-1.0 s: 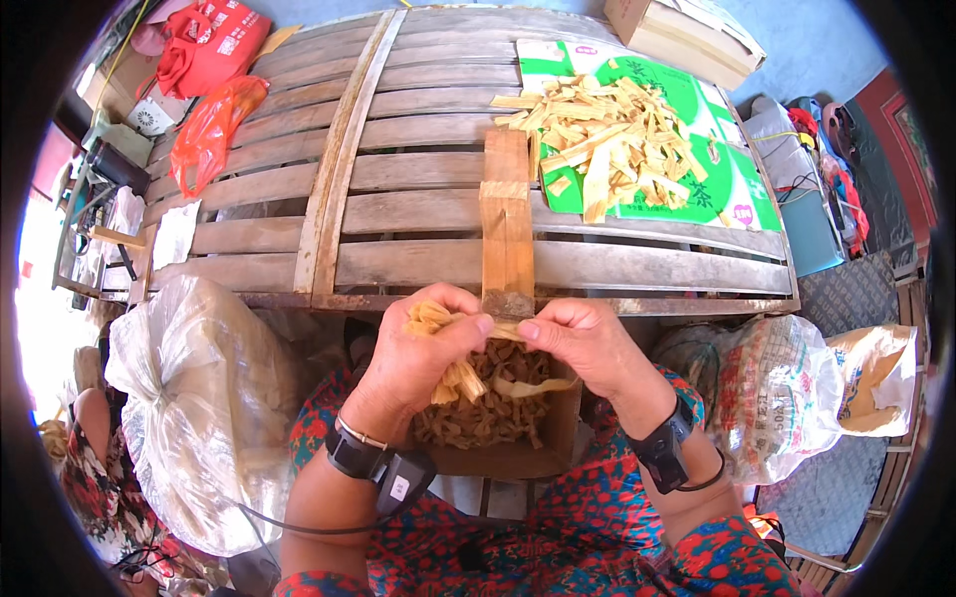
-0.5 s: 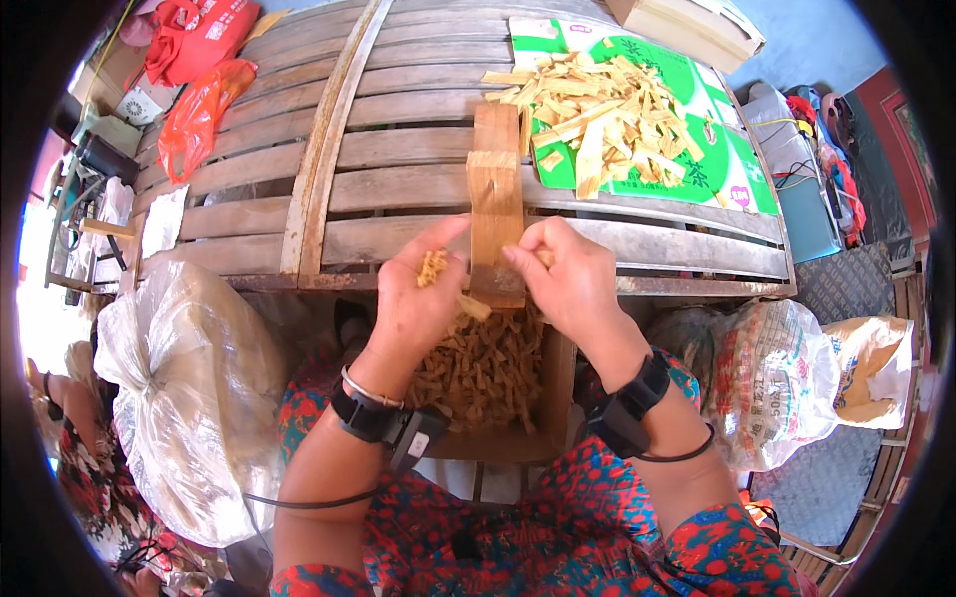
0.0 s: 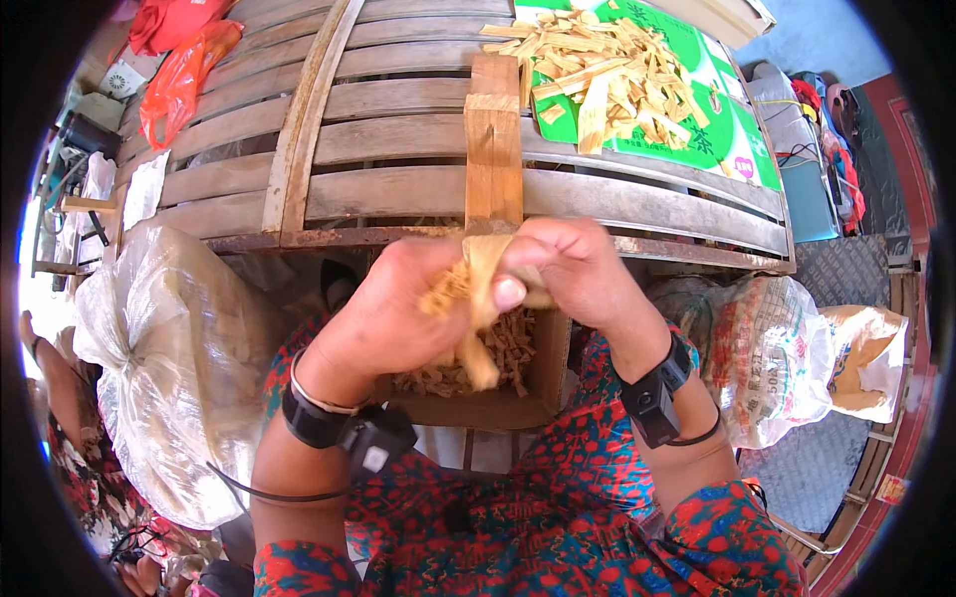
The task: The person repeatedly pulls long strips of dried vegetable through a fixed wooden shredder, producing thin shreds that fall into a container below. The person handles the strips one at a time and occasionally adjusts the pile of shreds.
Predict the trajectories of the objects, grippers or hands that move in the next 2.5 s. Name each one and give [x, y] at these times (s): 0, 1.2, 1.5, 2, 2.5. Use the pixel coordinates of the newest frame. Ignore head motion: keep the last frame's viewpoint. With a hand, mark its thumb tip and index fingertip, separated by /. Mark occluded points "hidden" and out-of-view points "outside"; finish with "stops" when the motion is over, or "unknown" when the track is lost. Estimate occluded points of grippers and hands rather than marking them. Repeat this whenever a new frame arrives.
bunch of dried yellow vegetable strips: [453, 310] [430, 278] [432, 233] [416, 212] [453, 278]
long dried yellow vegetable strip: [490, 261] [504, 282] [498, 206] [658, 286] [555, 329]
left hand: [532, 306]/[535, 275] [483, 258]/[480, 243] [459, 197]/[458, 195] [433, 158]/[434, 162] [491, 236]/[501, 238]
right hand: [506, 243]/[498, 263] [493, 269]/[500, 305] [518, 205]/[531, 210] [843, 315]/[841, 312] [485, 253]/[503, 241]

